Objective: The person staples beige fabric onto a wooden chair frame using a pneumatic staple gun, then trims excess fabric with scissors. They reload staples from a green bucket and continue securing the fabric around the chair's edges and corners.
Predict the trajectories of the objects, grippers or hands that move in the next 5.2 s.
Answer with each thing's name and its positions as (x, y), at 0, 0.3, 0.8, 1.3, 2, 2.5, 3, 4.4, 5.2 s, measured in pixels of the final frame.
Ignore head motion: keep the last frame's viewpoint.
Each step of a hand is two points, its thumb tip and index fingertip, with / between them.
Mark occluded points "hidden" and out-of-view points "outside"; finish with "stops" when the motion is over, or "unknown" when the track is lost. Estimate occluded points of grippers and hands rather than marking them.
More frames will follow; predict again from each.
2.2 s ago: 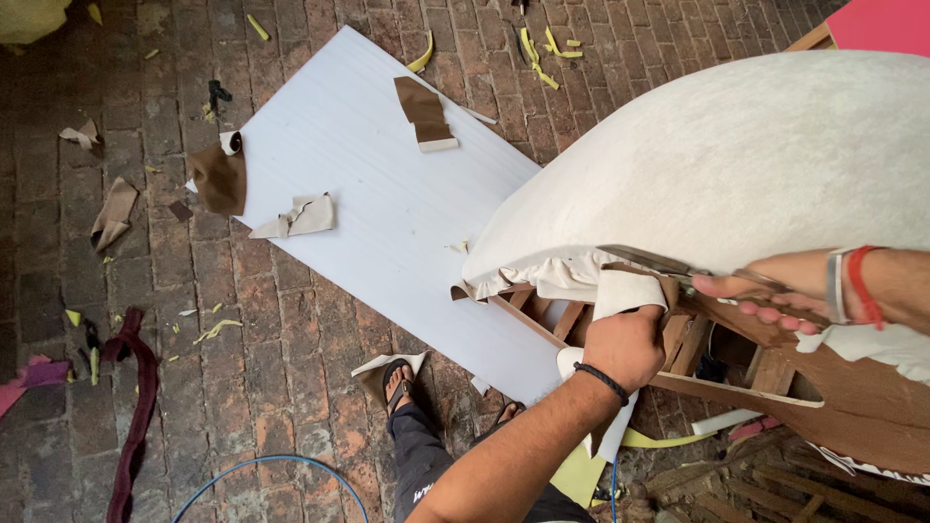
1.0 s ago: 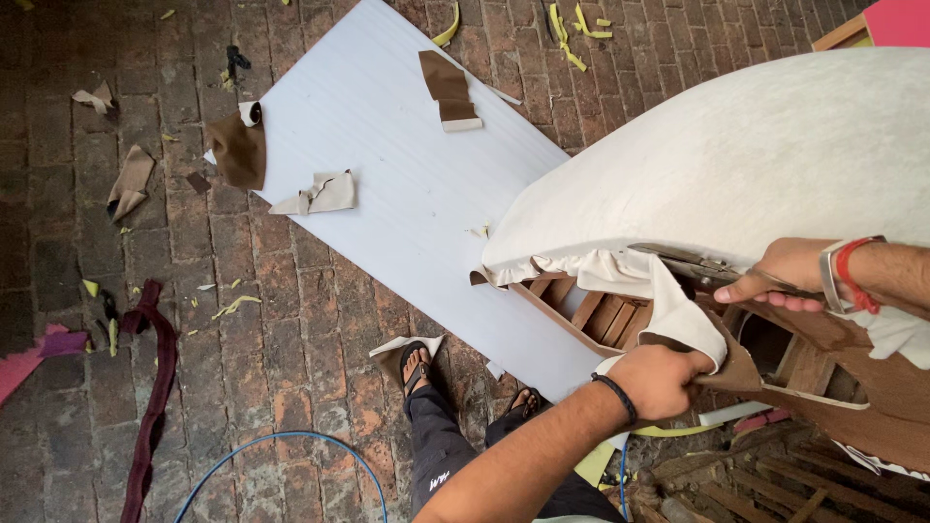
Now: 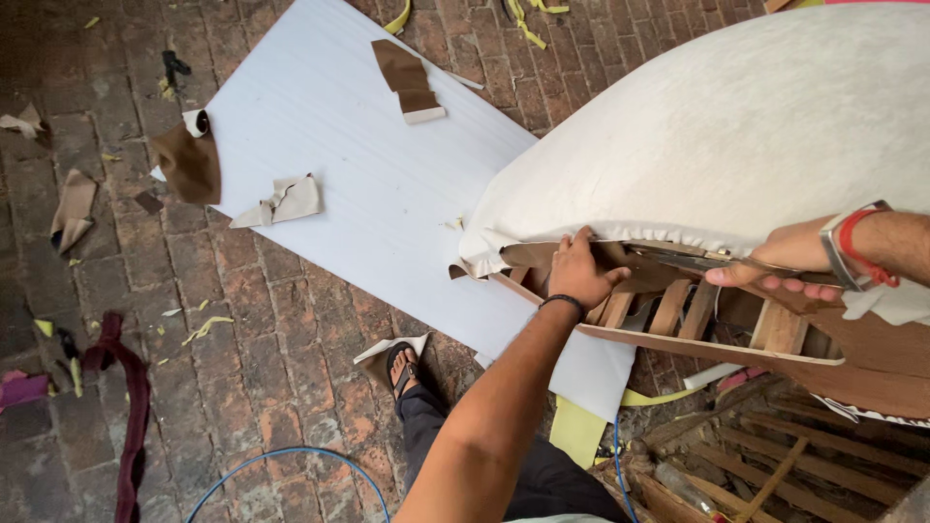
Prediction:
large metal scissors: (712, 263) (697, 242) (708, 212) (640, 243) (654, 284) (619, 274) (602, 243) (573, 260) (558, 273)
large beige and brown fabric offcut: (618, 269) (550, 308) (545, 332) (547, 329) (542, 334) (553, 346) (571, 338) (556, 388) (454, 339)
left hand: (621, 275)/(588, 232) (642, 275)/(630, 285) (638, 273)/(628, 286) (655, 293)/(647, 298) (635, 339)/(631, 341) (643, 367)/(636, 361) (648, 368)/(639, 361) (614, 413)/(614, 416) (543, 293)/(524, 267)
right hand: (713, 280)/(784, 280) (691, 259)/(750, 253) (715, 235)/(784, 209) (655, 274)/(681, 241) (674, 313)/(708, 331) (627, 297)/(673, 313) (597, 263)/(628, 260) (565, 275)/(598, 282) (561, 292)/(590, 304)

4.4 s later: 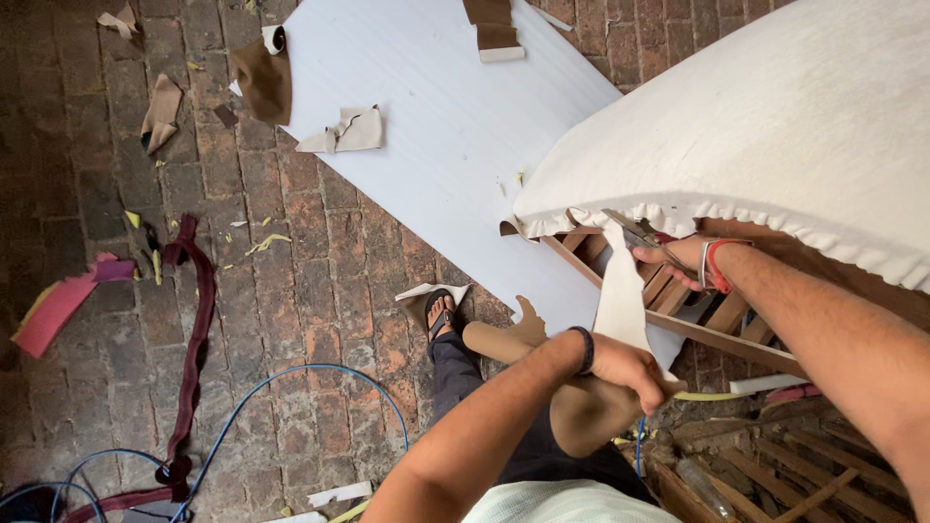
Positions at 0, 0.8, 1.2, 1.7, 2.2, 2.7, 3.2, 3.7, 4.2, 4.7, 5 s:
large metal scissors: (644, 238) (623, 250) (622, 246) (615, 244) (604, 236) (600, 232) (594, 233) (587, 233) (573, 245) (560, 304) (572, 263)
large beige and brown fabric offcut: (596, 370) (502, 297) (508, 272) (509, 298) (498, 272) stops
small beige fabric strip: hidden hidden hidden hidden (570, 227) (573, 236) (579, 238) (581, 251) (557, 284) (450, 263) (416, 220)
left hand: (656, 411)/(654, 413) (602, 268)/(585, 237) (604, 249)/(597, 245) (609, 333)/(605, 332) (571, 211)/(575, 225) (582, 225)/(587, 233) (584, 241)/(582, 245) (576, 263)/(576, 265) (565, 276)/(558, 281) (468, 252)/(466, 266) (439, 220)/(439, 238)
right hand: (631, 254)/(668, 267) (622, 271)/(652, 289) (621, 266)/(651, 288) (605, 261)/(632, 276) (603, 257)/(633, 279) (594, 256)/(618, 263) (587, 254)/(616, 257) (579, 252)/(607, 257) (564, 265)/(589, 270) (555, 324)/(567, 346) (566, 284)/(573, 309)

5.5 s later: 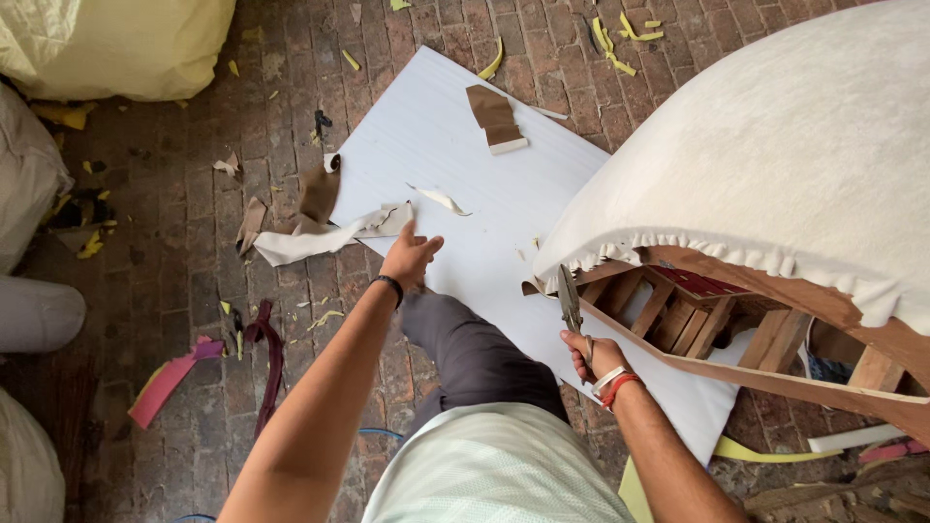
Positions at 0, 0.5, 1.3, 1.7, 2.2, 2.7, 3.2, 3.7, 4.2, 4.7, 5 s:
large metal scissors: (571, 311) (614, 285) outside outside outside hidden hidden hidden hidden hidden hidden
wooden chair frame with beige fabric: (756, 218) (756, 218) (853, 285) (783, 279) (787, 212) (767, 199) (791, 211) (782, 239) (781, 229) (730, 174) (661, 136)
left hand: (437, 241)/(413, 225) (513, 222)/(509, 227) outside outside outside outside outside outside outside outside outside
right hand: (564, 334)/(572, 351) (603, 339)/(616, 365) outside outside outside outside outside outside outside outside outside

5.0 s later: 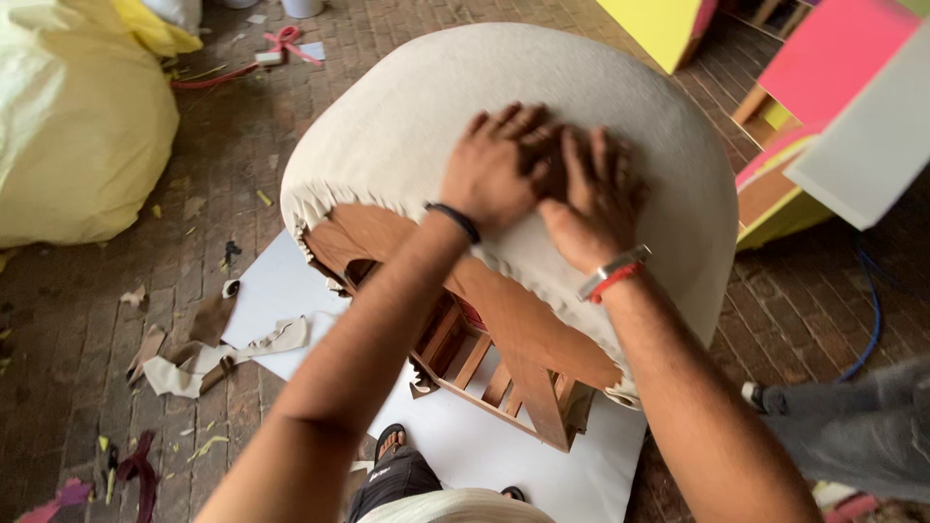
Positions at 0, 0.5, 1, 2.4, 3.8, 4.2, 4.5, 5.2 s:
wooden chair frame with beige fabric: (509, 240) (440, 199) (334, 148) (288, 193) (292, 202) (288, 216) (288, 222) (364, 199)
left hand: (554, 164)/(559, 119) (386, 43)/(385, 15) (393, 85)/(394, 29) (224, 179)/(212, 146) (333, 208)/(327, 228) (337, 220)/(328, 241) (330, 226)/(316, 250) (363, 186)/(349, 211)
right hand: (540, 195)/(571, 127) (534, 145)/(557, 91) (388, 121)/(405, 72) (351, 279)/(384, 278) (400, 290)/(420, 307) (425, 315)/(429, 342) (442, 317)/(437, 323) (508, 287)/(510, 293)

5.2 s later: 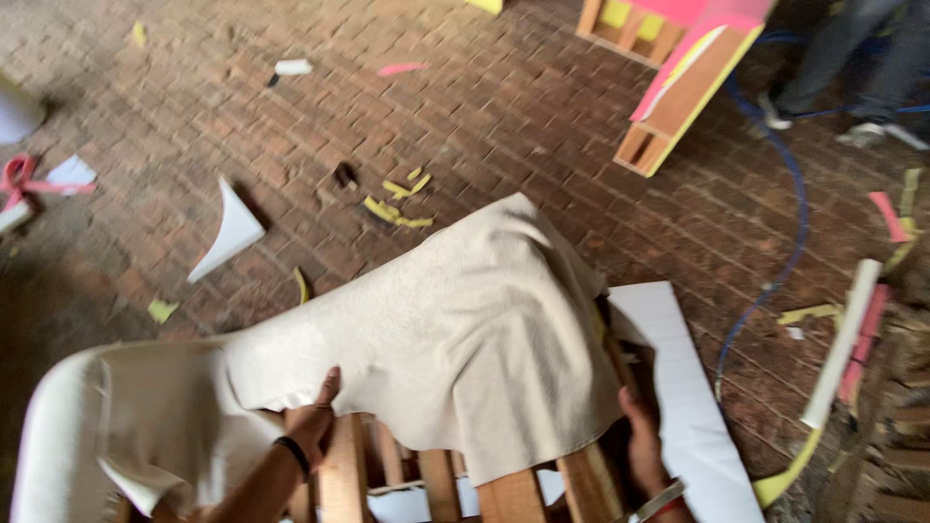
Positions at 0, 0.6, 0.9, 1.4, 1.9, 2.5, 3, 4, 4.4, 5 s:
wooden chair frame with beige fabric: (356, 392) (609, 345) (621, 398) (517, 472) (425, 407) (476, 338) (519, 376) (189, 382) (281, 365) (410, 340)
left hand: (334, 372)/(324, 401) (428, 322)/(430, 348) (359, 291)/(360, 240) (250, 433)/(258, 321) outside/(29, 342) (79, 377)/(125, 300) (263, 427)/(204, 390) outside (113, 465)/(116, 411) (326, 430)/(318, 371)
right hand: (628, 393)/(608, 383) (688, 401)/(689, 399) (526, 455)/(578, 412) outside/(326, 374) (662, 429)/(716, 363) (843, 336)/(803, 313) (816, 350)/(759, 307) (399, 366)/(462, 234) (556, 344)/(616, 238) (735, 341)/(738, 306)

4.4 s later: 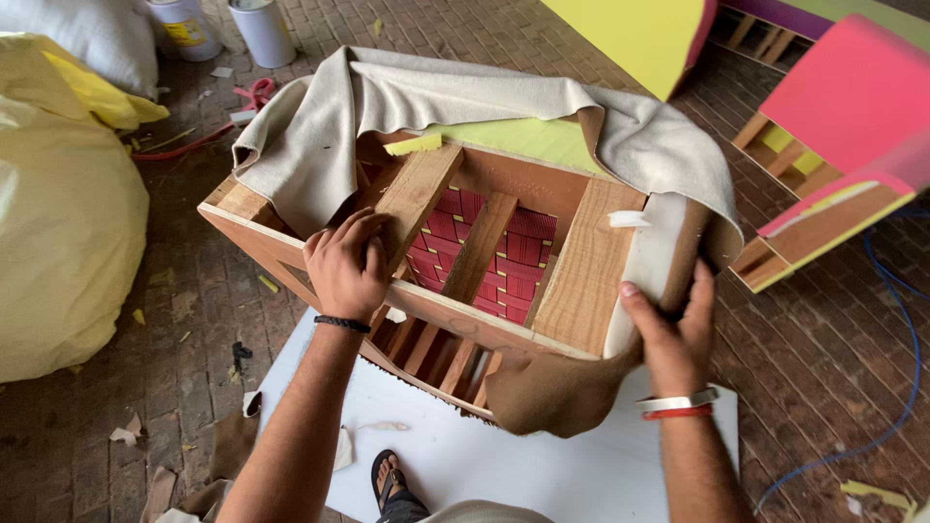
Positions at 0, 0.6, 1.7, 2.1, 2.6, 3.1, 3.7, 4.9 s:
wooden chair frame with beige fabric: (472, 232) (539, 257) (518, 241) (526, 231) (485, 241) (483, 247) (529, 290) (534, 294)
left hand: (375, 241)/(384, 219) (476, 279)/(485, 247) (383, 266)/(405, 236) (700, 270)/(647, 256) (639, 235)/(599, 252) (608, 251)/(601, 264) (720, 214)/(721, 209) (669, 314)/(710, 315)
right hand: (628, 291)/(692, 255) (749, 361)/(765, 348) (596, 343)/(602, 303) (574, 354)/(586, 300) (675, 341)/(674, 305) (633, 289)/(692, 224) (768, 373)/(812, 296) (651, 382)/(658, 336)

